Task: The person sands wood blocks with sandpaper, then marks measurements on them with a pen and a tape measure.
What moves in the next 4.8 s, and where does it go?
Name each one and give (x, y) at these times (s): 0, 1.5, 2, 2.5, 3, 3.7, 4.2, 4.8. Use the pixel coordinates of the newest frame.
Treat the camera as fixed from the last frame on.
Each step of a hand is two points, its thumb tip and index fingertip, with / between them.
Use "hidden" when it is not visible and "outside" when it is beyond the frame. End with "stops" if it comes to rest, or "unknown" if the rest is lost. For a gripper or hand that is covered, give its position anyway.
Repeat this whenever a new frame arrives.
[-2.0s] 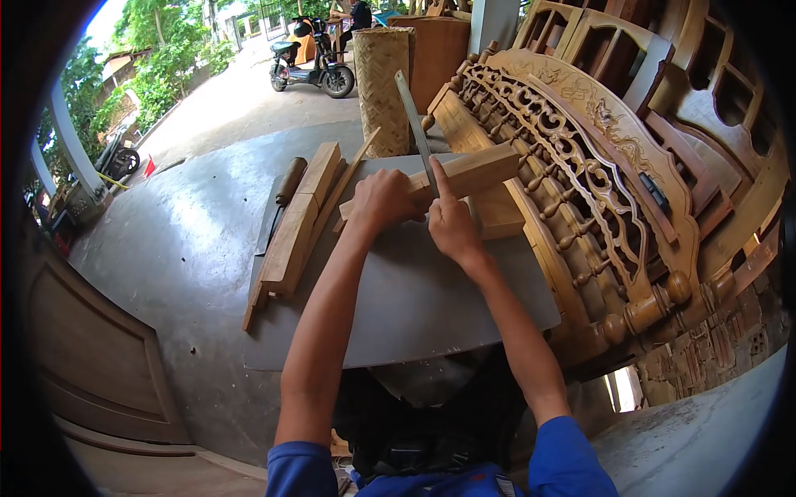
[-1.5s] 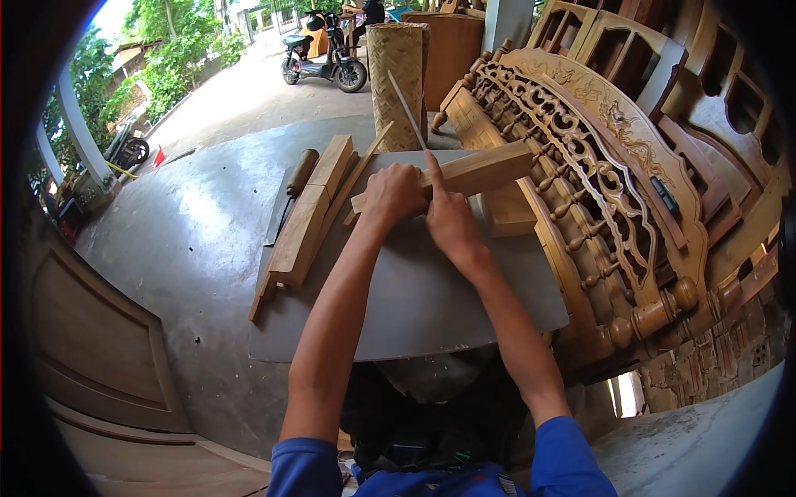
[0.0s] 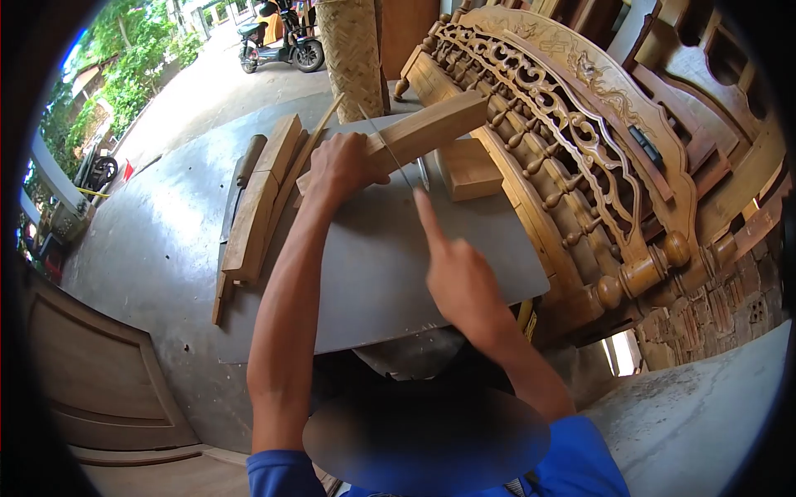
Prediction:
hacksaw blade: (393, 157) (358, 110) (419, 200) (374, 128) (367, 111) (406, 176) (377, 130) (394, 157)
right hand: (433, 244)/(425, 181) (390, 172)/(384, 123) (479, 320)/(465, 247) (412, 196)/(398, 140) (408, 189)/(397, 131) (455, 287)/(448, 224) (416, 204)/(408, 150) (444, 263)/(431, 198)

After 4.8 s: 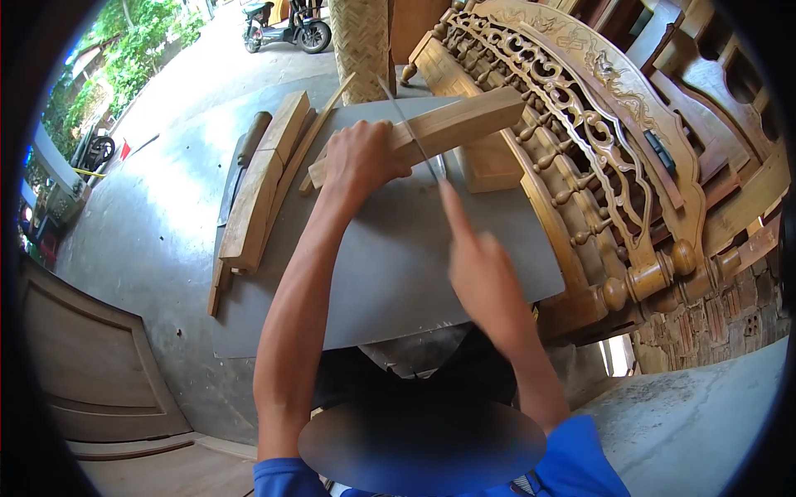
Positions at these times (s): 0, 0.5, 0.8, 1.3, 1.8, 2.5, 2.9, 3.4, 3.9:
hacksaw blade: (417, 142) (465, 238) (469, 172) (429, 163) (404, 116) (406, 116) (408, 126) (399, 104) (394, 94)
right hand: (464, 259)/(456, 188) (512, 349)/(513, 286) (505, 285)/(512, 222) (469, 276)/(463, 208) (438, 215)/(436, 153) (443, 203)/(438, 145) (448, 222)/(442, 162) (436, 184)/(430, 128) (421, 160)/(418, 105)

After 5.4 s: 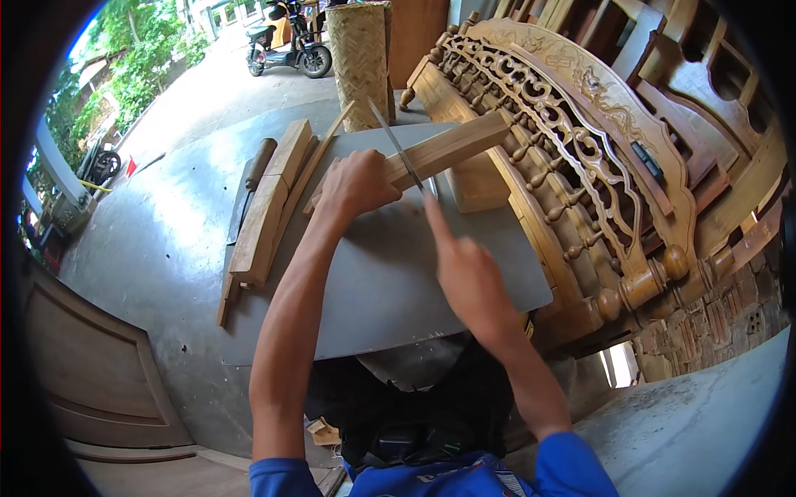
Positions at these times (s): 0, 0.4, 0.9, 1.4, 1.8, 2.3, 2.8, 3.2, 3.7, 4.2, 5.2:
long tapered wood block: (418, 160) (419, 162) (418, 160) (419, 157) (418, 158) (419, 166) (426, 176) (428, 175) (428, 175) (427, 177) (420, 166)
hacksaw blade: (405, 160) (421, 179) (397, 131) (388, 116) (392, 119) (405, 155) (445, 238) (438, 222) (440, 230) (405, 145) (418, 189)
left hand: (391, 192)/(376, 175) (392, 189)/(379, 175) (389, 184)/(380, 177) (388, 186)/(382, 175) (386, 184)/(380, 174) (388, 186)/(382, 177) (402, 207)/(380, 177) (411, 216)/(381, 178) (408, 212)/(382, 179) (397, 213)/(382, 179) (400, 204)/(374, 177)
right hand: (450, 251)/(438, 193) (468, 287)/(454, 227) (429, 210)/(425, 160) (416, 182)/(410, 134) (424, 194)/(422, 149) (444, 254)/(432, 196) (487, 365)/(481, 300) (470, 340)/(469, 278) (477, 344)/(470, 283) (426, 224)/(425, 169) (459, 300)/(454, 234)

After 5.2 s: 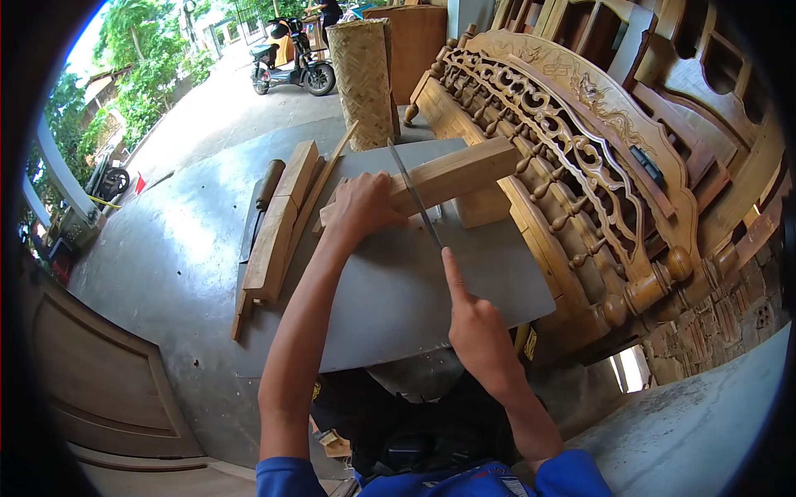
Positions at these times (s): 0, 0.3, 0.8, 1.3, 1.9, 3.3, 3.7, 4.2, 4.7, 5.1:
long tapered wood block: (423, 184) (421, 185) (421, 185) (420, 183) (420, 184) (424, 185) (421, 187) (417, 182) (433, 249) (427, 250)
hacksaw blade: (420, 207) (421, 213) (420, 202) (418, 197) (434, 226) (438, 225) (426, 206) (526, 218) (588, 208) (492, 252)
left hand: (405, 222)/(379, 197) (407, 222)/(381, 200) (404, 220)/(383, 195) (407, 219)/(384, 193) (408, 223)/(385, 198) (403, 223)/(384, 196) (401, 222)/(382, 200) (403, 220)/(380, 199) (420, 271)/(394, 247) (265, 197)/(262, 193)
right hand: (463, 312)/(456, 250) (456, 323)/(445, 260) (457, 304)/(445, 244) (457, 296)/(444, 236) (472, 328)/(459, 268) (480, 322)/(461, 261) (462, 302)/(448, 252) (534, 336)/(550, 284) (567, 321)/(589, 280) (518, 331)/(523, 290)

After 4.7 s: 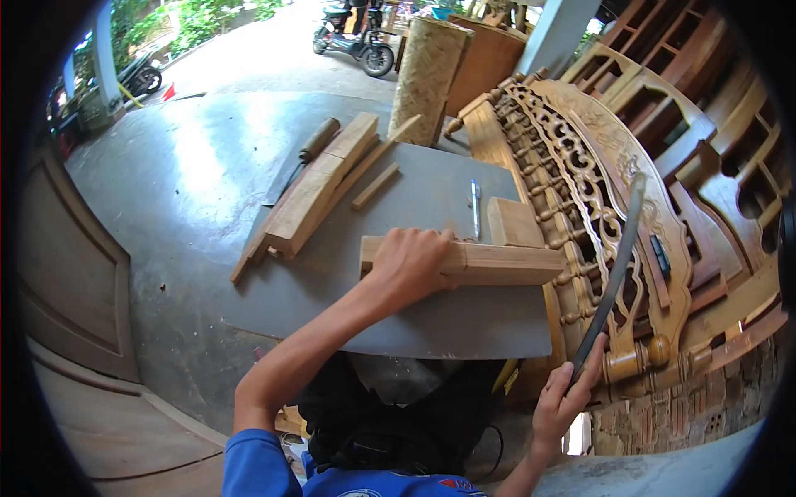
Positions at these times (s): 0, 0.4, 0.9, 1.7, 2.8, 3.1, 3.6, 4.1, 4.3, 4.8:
long tapered wood block: (463, 263) (457, 262) (457, 262) (457, 262) (457, 262) (457, 262) (457, 262) (457, 262) (457, 262) (442, 258)
hacksaw blade: (618, 276) (515, 286) (509, 284) (505, 267) (492, 248) (471, 249) (439, 266) (438, 302) stops
wooden-handled knife: (301, 162) (301, 162) (272, 167) (226, 412) hidden hidden hidden hidden hidden hidden
wooden-handled paintbrush: hidden (267, 392) (267, 392) (267, 392) (267, 392) (267, 392) (274, 398) (145, 332) (226, 240) (506, 220)
left hand: (452, 280)/(436, 249) (330, 150)/(326, 144) (286, 149)/(274, 159) (223, 404)/(226, 408) (241, 369)/(236, 369) (267, 412)/(265, 415) (277, 398)/(267, 403) (158, 356)/(154, 350) (205, 281)/(196, 237) (440, 280)/(420, 250)
right hand: (571, 365)/(600, 336) (521, 363)/(537, 327) (513, 359)/(524, 324) (516, 355)/(527, 322) (512, 348)/(527, 310) (508, 328)/(522, 291) (493, 326)/(510, 307) (476, 325)/(492, 283) (454, 338)/(456, 239) (492, 206)/(480, 211)

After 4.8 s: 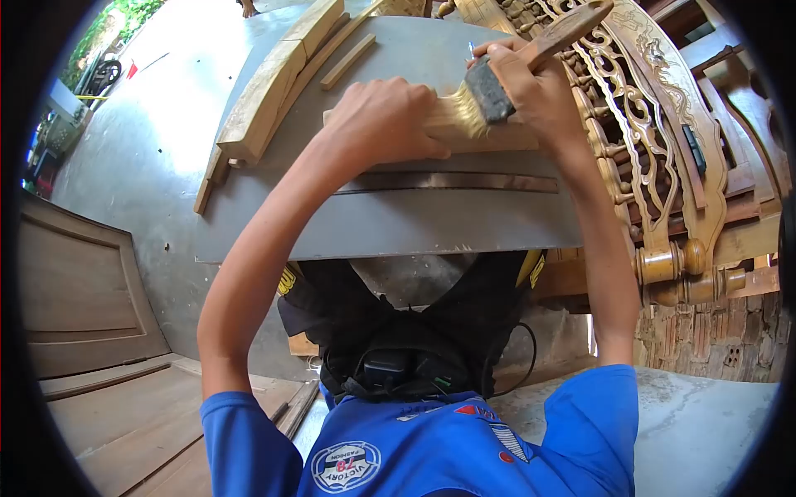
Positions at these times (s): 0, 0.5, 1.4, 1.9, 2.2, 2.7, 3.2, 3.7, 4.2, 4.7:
long tapered wood block: (442, 128) (451, 124) (453, 125) (448, 124) (467, 123) (464, 137) (464, 135) (463, 134) outside outside
wooden-handled paintbrush: (516, 68) (497, 59) (540, 87) (513, 74) (493, 36) (487, 71) (523, 79) (424, 45) (599, 106) hidden
left hand: (440, 153)/(409, 119) (441, 156)/(408, 121) (440, 149)/(414, 113) (435, 149)/(414, 109) (434, 145)/(415, 107) (436, 156)/(412, 121) (439, 159)/(414, 120) (356, 170)/(346, 131) unknown
right hand: (494, 49)/(479, 59) (475, 40)/(469, 58) (505, 58)/(497, 56) (489, 50)/(487, 47) (478, 25)/(484, 50) (464, 58)/(467, 75) (501, 64)/(492, 83) (384, 42)/(388, 66) (581, 87)/(568, 66) unknown

